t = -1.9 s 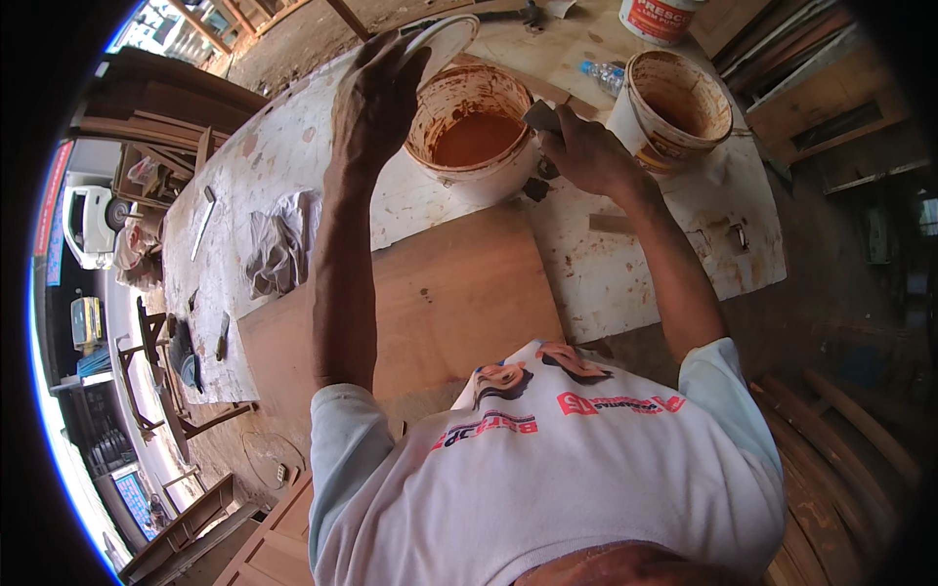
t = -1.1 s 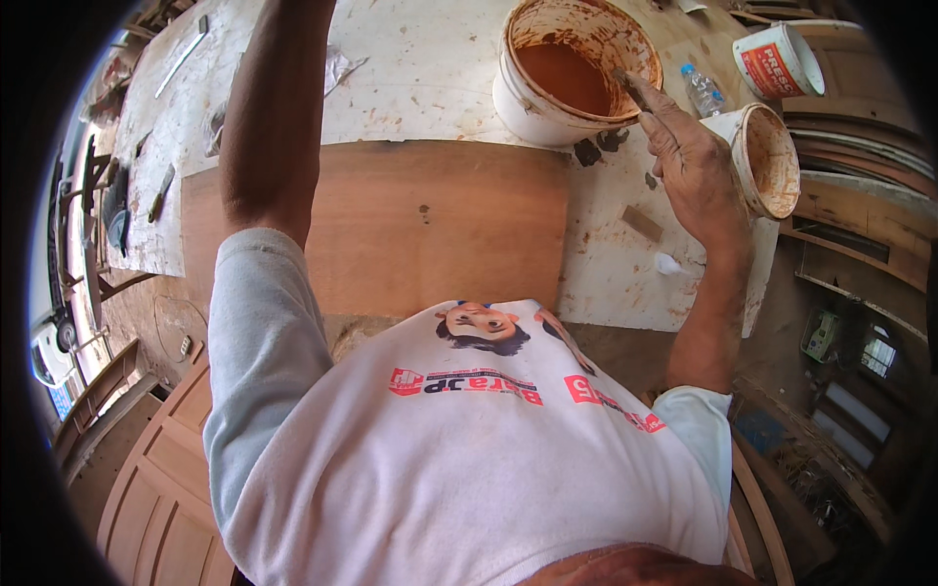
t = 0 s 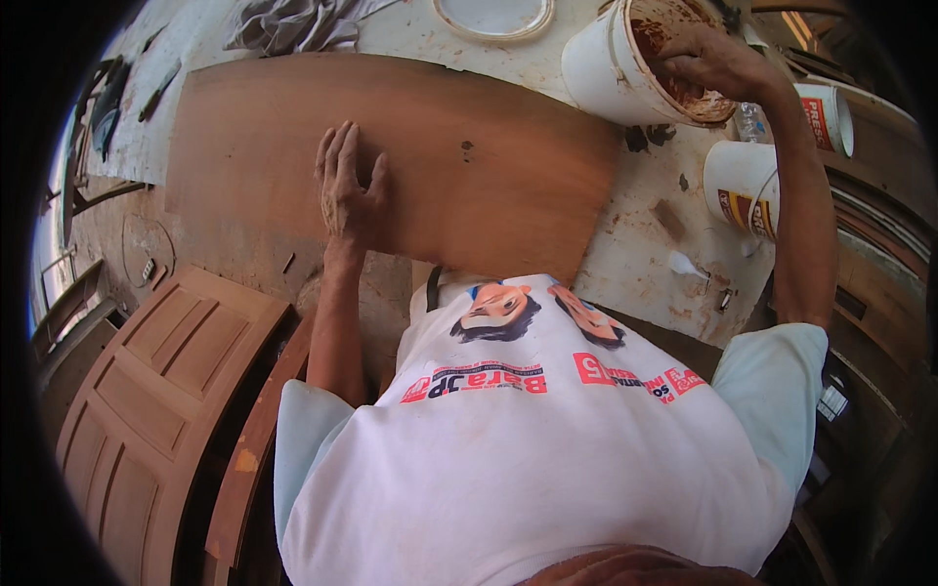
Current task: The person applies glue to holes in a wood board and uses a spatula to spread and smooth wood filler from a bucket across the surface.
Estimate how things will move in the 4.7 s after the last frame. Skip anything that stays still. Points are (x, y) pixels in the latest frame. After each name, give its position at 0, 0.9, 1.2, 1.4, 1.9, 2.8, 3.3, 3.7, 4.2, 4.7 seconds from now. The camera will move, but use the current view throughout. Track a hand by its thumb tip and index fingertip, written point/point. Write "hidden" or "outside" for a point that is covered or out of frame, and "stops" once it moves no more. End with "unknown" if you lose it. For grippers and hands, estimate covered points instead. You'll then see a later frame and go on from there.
putty knife with yellow wooden handle: (667, 64) (724, 96) (566, 178) (511, 181) (494, 179) (439, 178) (467, 172) (466, 180) (473, 198) (459, 201)
left hand: (381, 159)/(357, 126) (440, 173)/(430, 137) (335, 162)/(327, 135) (320, 165)/(315, 140) (319, 159)/(317, 140) (323, 168)/(325, 145) (319, 163)/(323, 149) stops
right hand: (666, 59)/(654, 47) (728, 108)/(711, 79) (570, 190)/(568, 157) (514, 202)/(514, 168) (483, 202)/(492, 168) (427, 187)/(450, 159) (453, 177)/(479, 155) (457, 168)/(481, 150) (463, 197)/(488, 176) (454, 190)/(481, 170)

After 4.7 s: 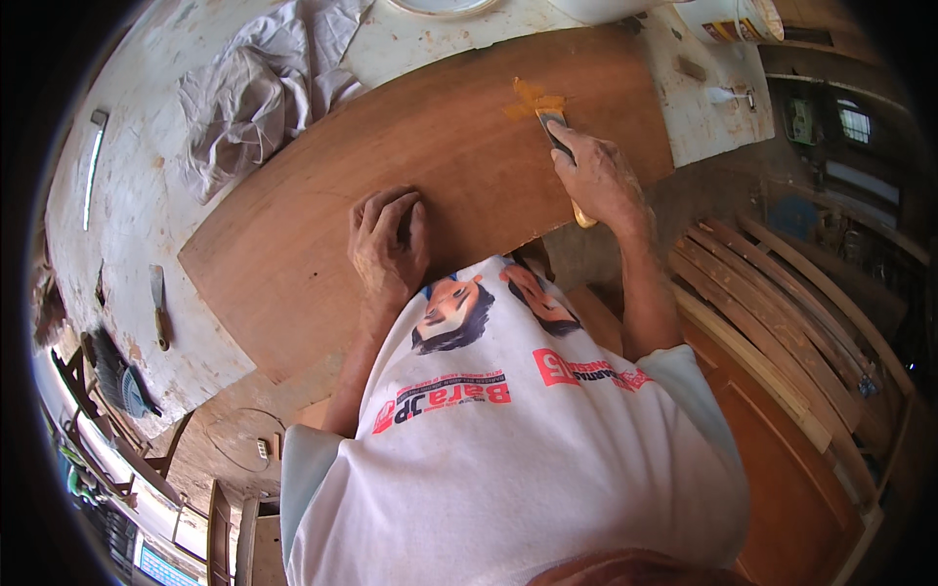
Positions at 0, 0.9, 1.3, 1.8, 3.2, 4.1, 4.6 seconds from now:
putty knife with yellow wooden handle: (563, 151) (556, 136) (576, 163) (572, 166) (616, 200) (587, 219) (620, 188)
left hand: (415, 206)/(416, 195) (413, 203)/(413, 195) (413, 202)/(413, 194) (414, 202)/(413, 194) (429, 208)/(418, 183) (408, 241)/(407, 205) (405, 242)/(405, 204)
right hand: (555, 145)/(555, 116) (554, 144)/(553, 115) (568, 157)/(567, 129) (565, 163)/(568, 134) (607, 205)/(626, 175) (588, 210)/(579, 224) (619, 191)/(612, 192)

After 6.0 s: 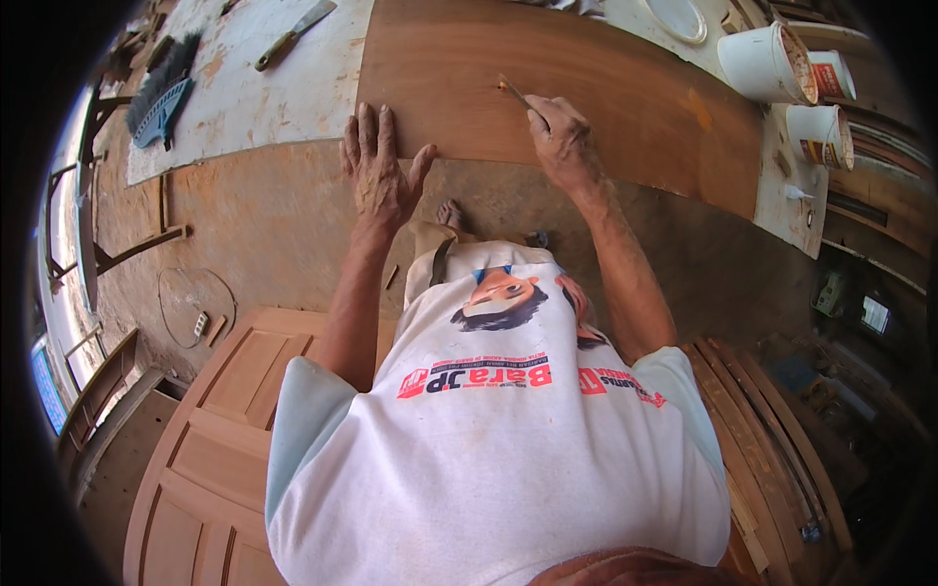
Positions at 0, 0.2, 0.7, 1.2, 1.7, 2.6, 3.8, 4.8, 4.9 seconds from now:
putty knife with yellow wooden handle: (529, 108) (522, 105) (515, 120) (510, 120) (446, 146) (556, 127) hidden (808, 58) (817, 73)
left hand: (431, 149)/(383, 110) (431, 150)/(384, 111) (433, 152)/(387, 112) (434, 156)/(389, 113) (432, 169)/(382, 114) (404, 149)/(365, 114) (373, 95)/(343, 99) (339, 119)/(311, 126) (343, 112)/(315, 118)
right hand: (532, 114)/(529, 99) (527, 119)/(524, 101) (518, 139)/(517, 116) (511, 139)/(512, 114) (462, 166)/(452, 135) (557, 137)/(554, 113) (753, 78)/(745, 60) (812, 60)/(812, 74) (821, 76)/(820, 89)

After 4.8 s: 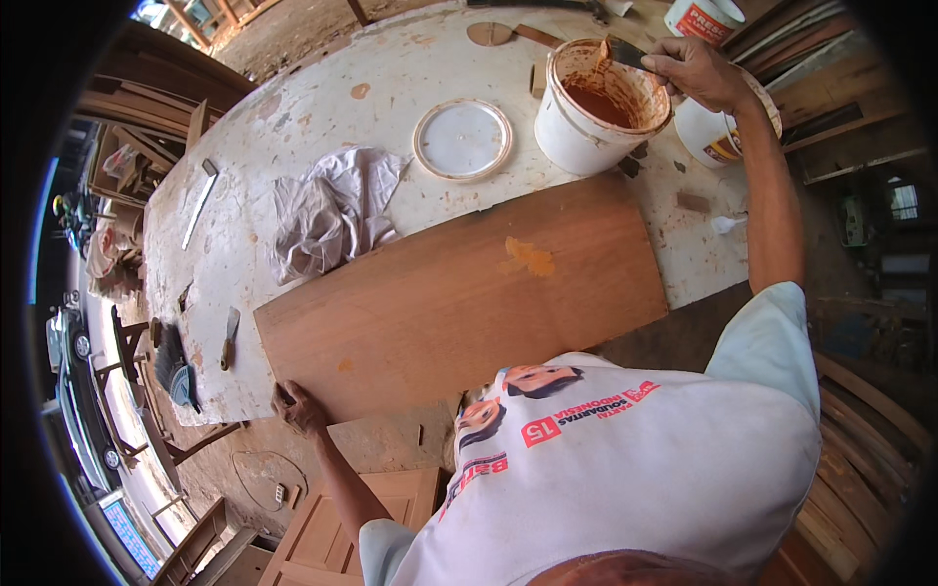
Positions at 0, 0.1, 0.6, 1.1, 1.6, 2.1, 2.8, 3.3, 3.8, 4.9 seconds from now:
putty knife with yellow wooden handle: (642, 60) (665, 70) (721, 173) (433, 344) (303, 362) (305, 384) (313, 386) (317, 390) (303, 332) (304, 308)
left hand: (288, 377)/(277, 381) (288, 372)/(277, 375) (292, 374)/(277, 372) (316, 393)/(296, 377) (317, 408)/(299, 380) stops
right hand: (646, 59)/(661, 76) (670, 71)/(682, 89) (716, 161)/(723, 180) (431, 337)/(428, 326) (312, 371)/(299, 354) (301, 389)/(299, 369) (305, 386)/(312, 372) (306, 382)/(316, 370) (294, 327)/(305, 320) (298, 317)/(305, 299)

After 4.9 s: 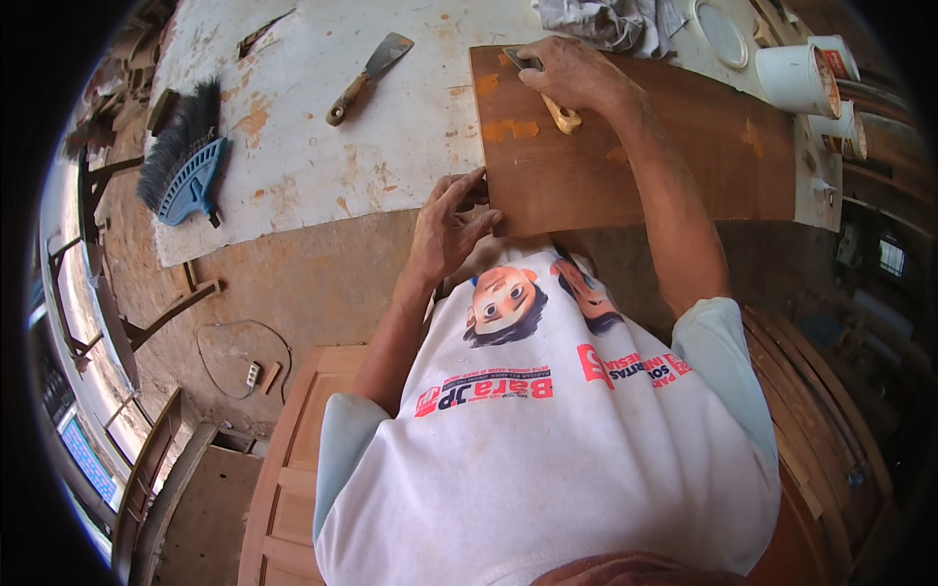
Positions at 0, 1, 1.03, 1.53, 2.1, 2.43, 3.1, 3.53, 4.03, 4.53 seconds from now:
putty knife with yellow wooden handle: (535, 76) (532, 93) (535, 93) (590, 126) (558, 128) (623, 137) (642, 189) (638, 189) (632, 196) (644, 203)
left hand: (497, 218)/(483, 169) (496, 215)/(482, 169) (496, 215)/(482, 169) (497, 215)/(483, 171) (494, 215)/(479, 168) (495, 218)/(478, 165) (490, 232)/(471, 163) (492, 241)/(458, 165) (483, 253)/(428, 188) (473, 259)/(416, 202)
right hand: (527, 82)/(529, 69) (547, 90)/(532, 88) (550, 92)/(536, 90) (609, 134)/(598, 129) (585, 131)/(569, 123) (634, 152)/(622, 129) (639, 193)/(637, 165) (637, 198)/(626, 162) (638, 208)/(618, 177) (654, 215)/(627, 191)

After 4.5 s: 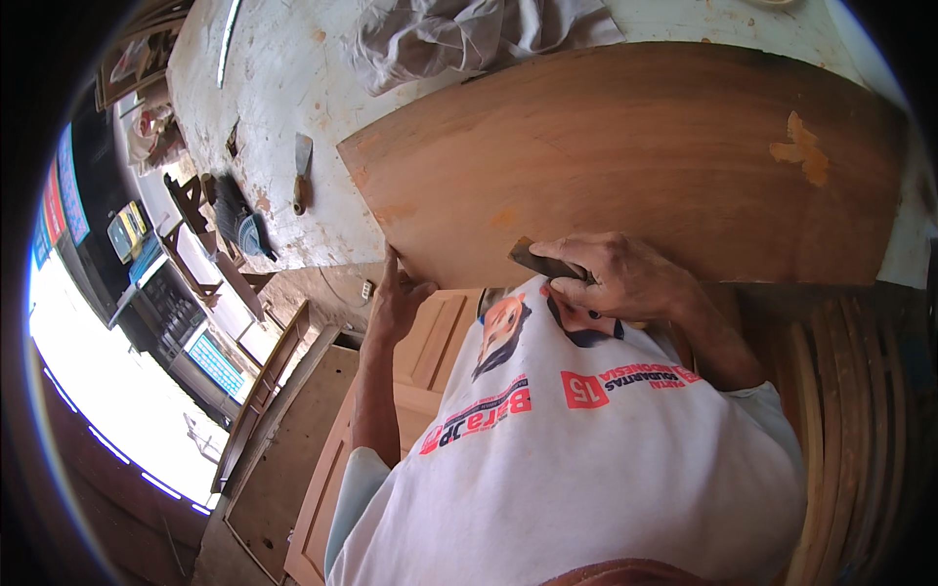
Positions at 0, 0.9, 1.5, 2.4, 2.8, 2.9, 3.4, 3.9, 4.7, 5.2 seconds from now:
putty knife with yellow wooden handle: (557, 267) (462, 188) (434, 146) (579, 164) (628, 121) (631, 109) (661, 108) (628, 112) (568, 128) (554, 117)
left hand: (431, 285)/(385, 239) (447, 278)/(402, 223) (456, 273)/(415, 214) (441, 286)/(403, 233) (441, 284)/(403, 232) (441, 284)/(404, 231) stops
right hand: (557, 288)/(543, 246) (477, 203)/(459, 179) (461, 149)/(461, 133) (576, 181)/(572, 129) (622, 125)/(627, 81) (623, 118)/(630, 76) (646, 105)/(661, 68) (617, 108)/(633, 70) (558, 122)/(565, 82) (548, 126)/(545, 83)

